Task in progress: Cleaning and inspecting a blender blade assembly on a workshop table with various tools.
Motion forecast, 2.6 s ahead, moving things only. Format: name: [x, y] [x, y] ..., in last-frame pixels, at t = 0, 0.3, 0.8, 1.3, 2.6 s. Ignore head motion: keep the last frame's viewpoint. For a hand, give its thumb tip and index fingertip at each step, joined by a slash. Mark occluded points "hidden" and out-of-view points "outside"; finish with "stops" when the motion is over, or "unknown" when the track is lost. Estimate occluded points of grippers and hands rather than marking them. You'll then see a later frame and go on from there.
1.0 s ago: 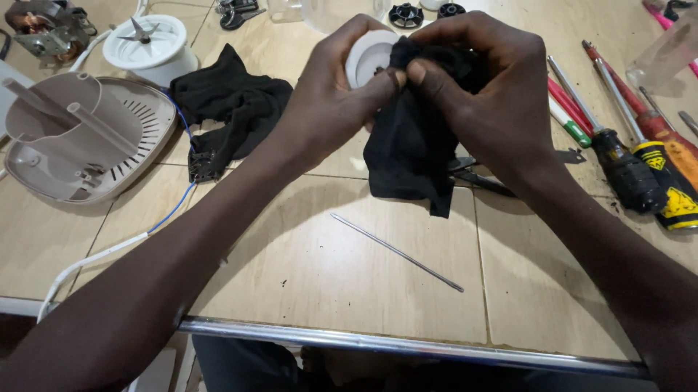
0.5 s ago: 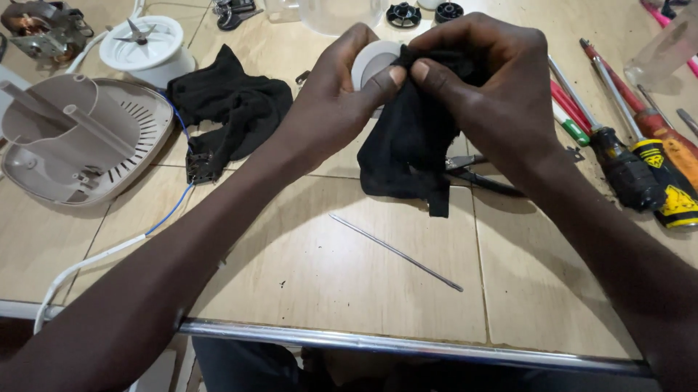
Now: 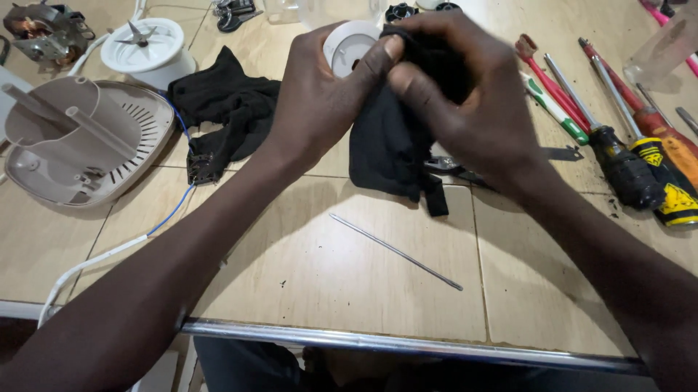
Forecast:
round white plastic blade base: [356, 52] [366, 60] [360, 59] [363, 67] [382, 97]
left hand: [399, 39]/[378, 69] [386, 59]/[390, 61] [375, 54]/[371, 60] [396, 49]/[389, 76] [389, 47]/[435, 50]
right hand: [394, 71]/[397, 30] [385, 90]/[395, 29] [401, 78]/[391, 38] [407, 57]/[401, 34] [413, 51]/[421, 45]

